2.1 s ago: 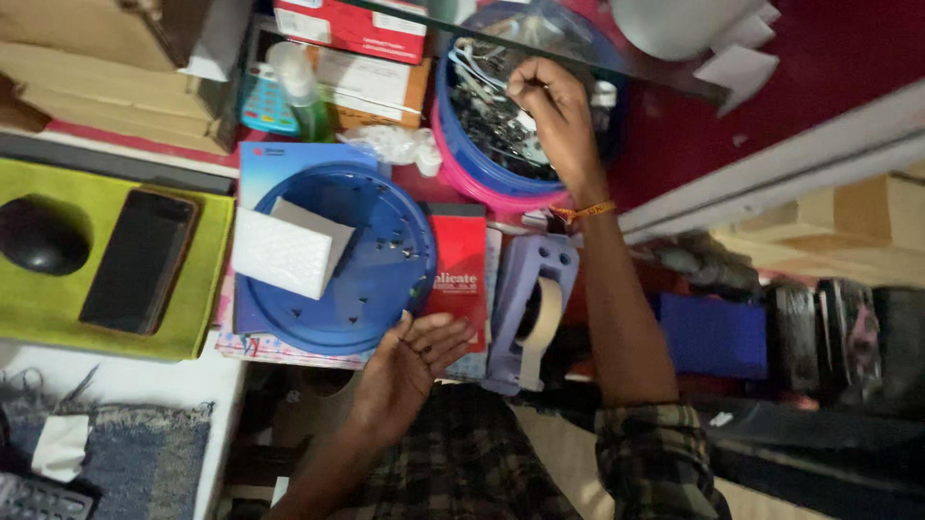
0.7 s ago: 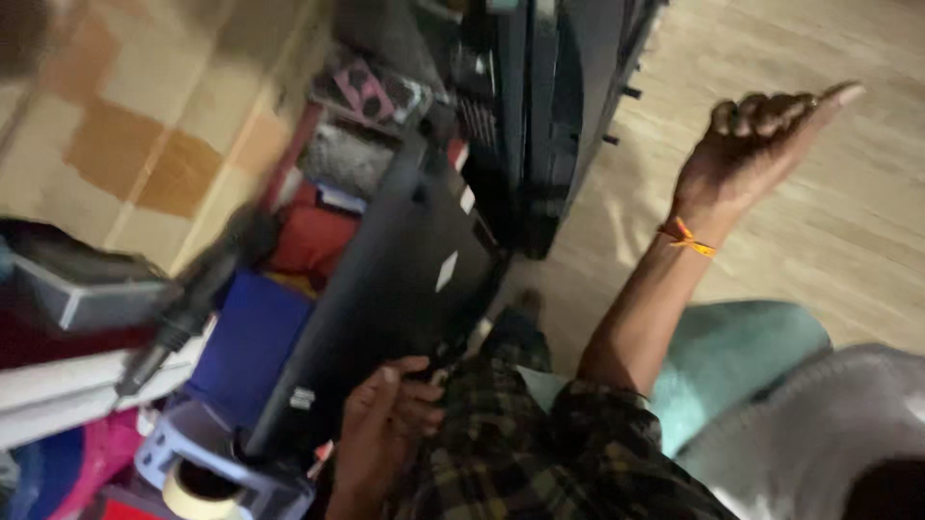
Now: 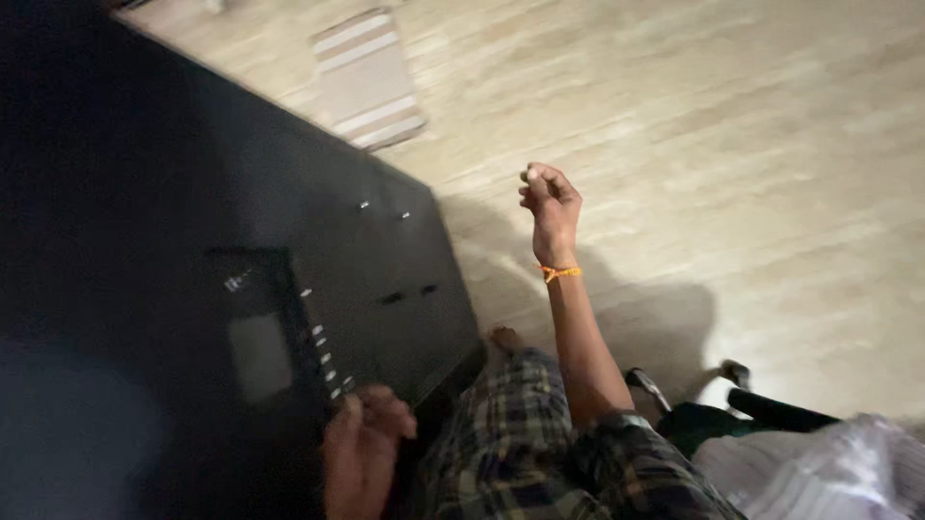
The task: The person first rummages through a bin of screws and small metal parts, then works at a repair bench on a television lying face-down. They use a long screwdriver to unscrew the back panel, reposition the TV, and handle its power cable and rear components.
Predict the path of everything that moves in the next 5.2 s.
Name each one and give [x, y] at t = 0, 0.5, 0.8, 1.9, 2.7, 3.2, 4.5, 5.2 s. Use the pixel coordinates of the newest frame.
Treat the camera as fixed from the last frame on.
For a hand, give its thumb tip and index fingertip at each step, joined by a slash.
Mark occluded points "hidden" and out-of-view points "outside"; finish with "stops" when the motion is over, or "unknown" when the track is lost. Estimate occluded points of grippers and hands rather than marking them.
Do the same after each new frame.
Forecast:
small metal screws: [526, 176] [674, 77] [771, 54] outside hidden hidden outside outside
left hand: [347, 401]/[384, 396] [454, 174]/[476, 175] [705, 34]/[715, 55] outside outside outside outside outside
right hand: [533, 174]/[531, 170] [686, 85]/[677, 72] [778, 49]/[769, 52] outside outside outside unknown

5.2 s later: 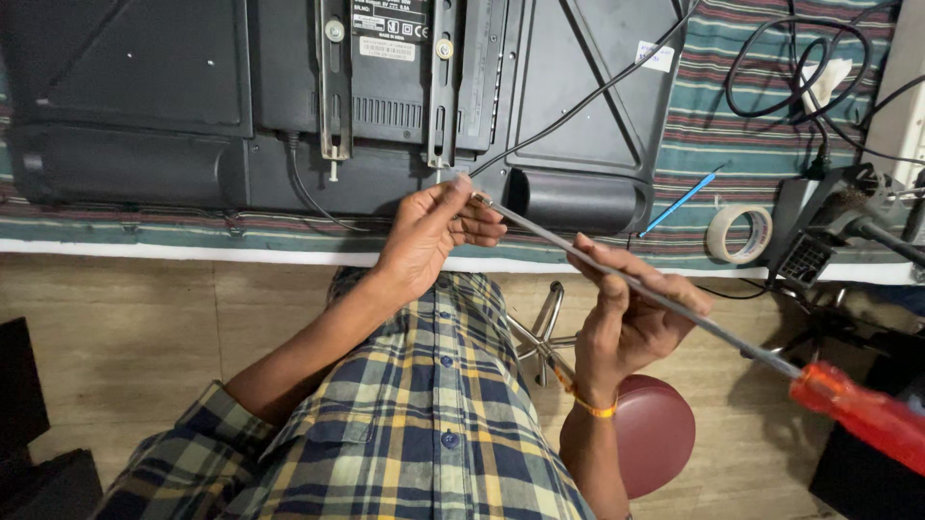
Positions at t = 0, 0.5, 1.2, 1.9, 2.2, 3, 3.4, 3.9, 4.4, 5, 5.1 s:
long screwdriver with red handle: [734, 342] [714, 238] [669, 196] [646, 203] [651, 204] [657, 201] [711, 212] [778, 111] outside [603, 4] [584, 6]
left hand: [460, 181]/[484, 202] [426, 220]/[452, 226] [421, 215]/[447, 220] [419, 210]/[444, 213] [429, 206]/[456, 212] [428, 206]/[454, 212] [429, 203]/[455, 209] [426, 196]/[454, 203] [417, 195]/[447, 199] [414, 192]/[446, 197] [421, 190]/[452, 197]
right hand: [620, 270]/[659, 278] [604, 198]/[627, 197] [596, 165]/[618, 138] [580, 186]/[585, 170] [568, 157]/[583, 169] [560, 162]/[583, 159] [594, 173]/[608, 169] [663, 82]/[664, 84] [626, 16]/[631, 14] outside outside

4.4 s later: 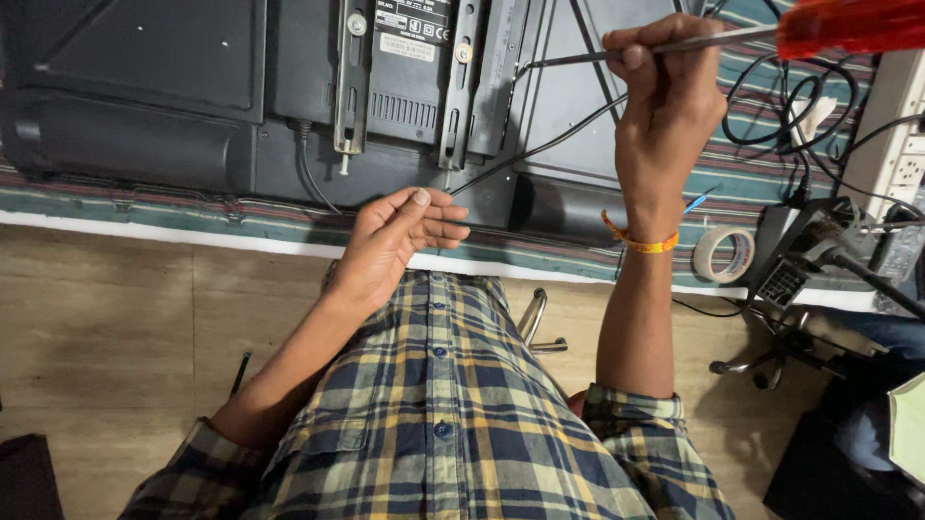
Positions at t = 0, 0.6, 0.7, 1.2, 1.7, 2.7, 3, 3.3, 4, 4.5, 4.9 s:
long screwdriver with red handle: [737, 36] [632, 28] [609, 26] [606, 20] outside [778, 236] [754, 254] [733, 252] [698, 277] [689, 295] [758, 278]
small metal screws: hidden hidden hidden hidden hidden [432, 162] [433, 158] [432, 160] [419, 155] [421, 156] [363, 156]
left hand: [420, 195]/[448, 201] [417, 192]/[448, 199] [424, 191]/[454, 200] [422, 190]/[451, 197] [423, 178]/[452, 185] [423, 137]/[470, 136] [431, 135]/[460, 131] [419, 126]/[465, 151] [397, 120]/[440, 140] [387, 115]/[450, 140] [375, 145]/[392, 114]
right hand: [639, 40]/[645, 38] outside outside outside outside [703, 194]/[719, 195] [690, 221]/[708, 221] [670, 222]/[686, 222] [615, 233]/[634, 235] [594, 230]/[626, 242] [667, 235]/[694, 244]

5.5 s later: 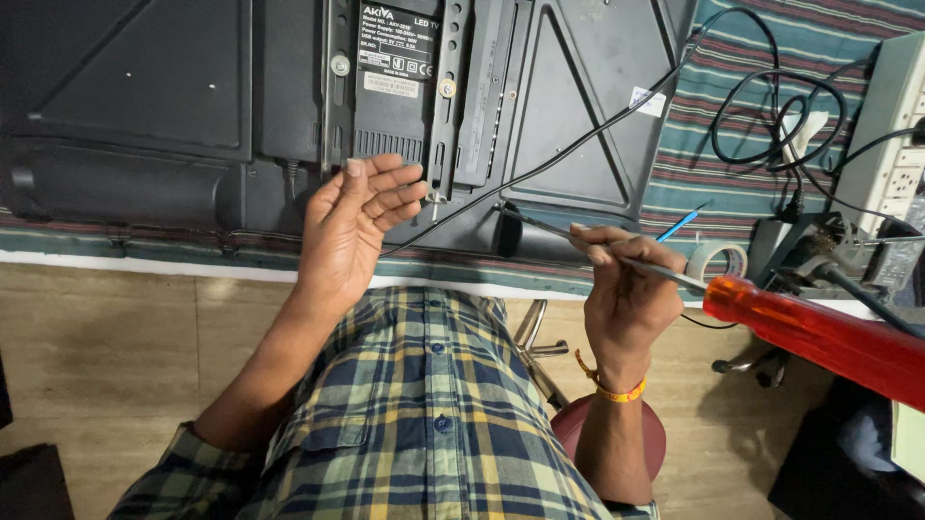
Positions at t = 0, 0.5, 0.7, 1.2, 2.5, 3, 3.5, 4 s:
long screwdriver with red handle: [705, 289] [698, 291] [684, 291] [680, 274] [657, 278] [740, 216] [663, 40] [810, 216]
left hand: [354, 163]/[397, 163] [361, 162]/[405, 163] [363, 161]/[405, 161] [362, 160]/[406, 158] [384, 167]/[429, 175] [394, 172]/[414, 178] [390, 159]/[411, 166] [421, 190]/[435, 175]
right hand: [602, 245]/[622, 247] [597, 244]/[619, 244] [589, 249]/[605, 247] [587, 256]/[601, 225] [575, 237]/[578, 229] [560, 249]/[577, 268] [676, 60]/[666, 39] [800, 229]/[818, 203]

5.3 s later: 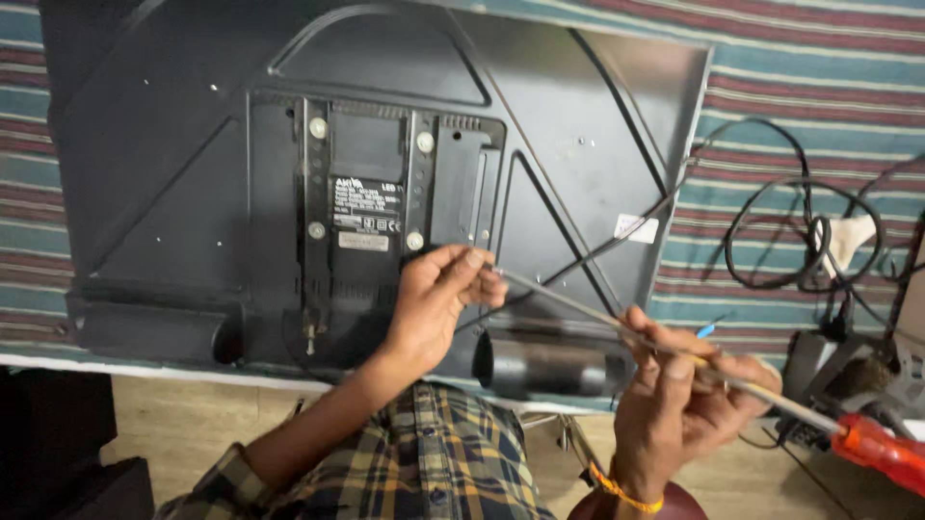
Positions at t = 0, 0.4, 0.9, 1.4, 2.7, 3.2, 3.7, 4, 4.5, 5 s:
long screwdriver with red handle: [749, 387] [638, 393] [667, 414] [786, 496] [728, 411] [716, 383] [725, 386] [733, 387] [807, 425] [803, 432]
left hand: [471, 256]/[488, 263] [439, 268]/[452, 278] [435, 264]/[437, 282] [447, 288]/[463, 304] [407, 330]/[414, 332] [420, 334]/[430, 336] [445, 343]/[455, 346] [451, 345]/[462, 348] [448, 328]/[456, 332] [454, 310]/[458, 311]
right hand: [684, 357]/[720, 363] [681, 400]/[656, 379] [637, 405]/[664, 386] [710, 427]/[741, 433] [645, 373]/[664, 375] [636, 354]/[660, 359] [648, 364]/[669, 347] [662, 365]/[679, 354] [712, 374]/[720, 370] [726, 373]/[725, 375]

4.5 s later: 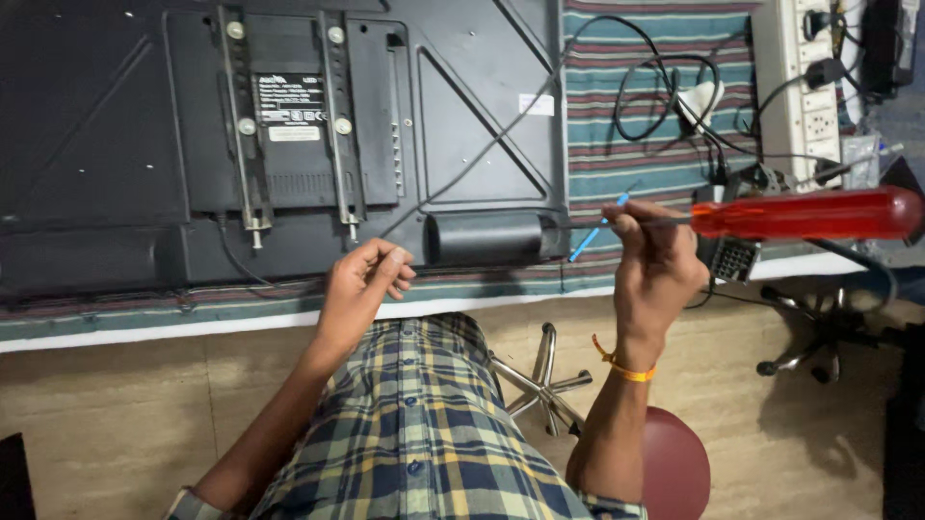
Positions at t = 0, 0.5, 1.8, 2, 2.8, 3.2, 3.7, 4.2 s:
long screwdriver with red handle: [705, 220] [706, 231] [584, 104] [589, 102] [603, 129] [588, 116] [611, 102] [640, 142]
left hand: [398, 253]/[408, 262] [400, 230]/[406, 237] [415, 284]/[413, 269] [425, 265]/[421, 244] [435, 190]/[420, 165] [441, 188]/[429, 166] [474, 138]/[474, 128] [462, 146]/[466, 126]
right hand: [626, 209]/[632, 205] [637, 208]/[639, 214] [519, 97]/[540, 99] [523, 98]/[541, 95] [528, 115]/[549, 124] [512, 111]/[530, 109] [588, 108]/[601, 99] [581, 128]/[594, 134]

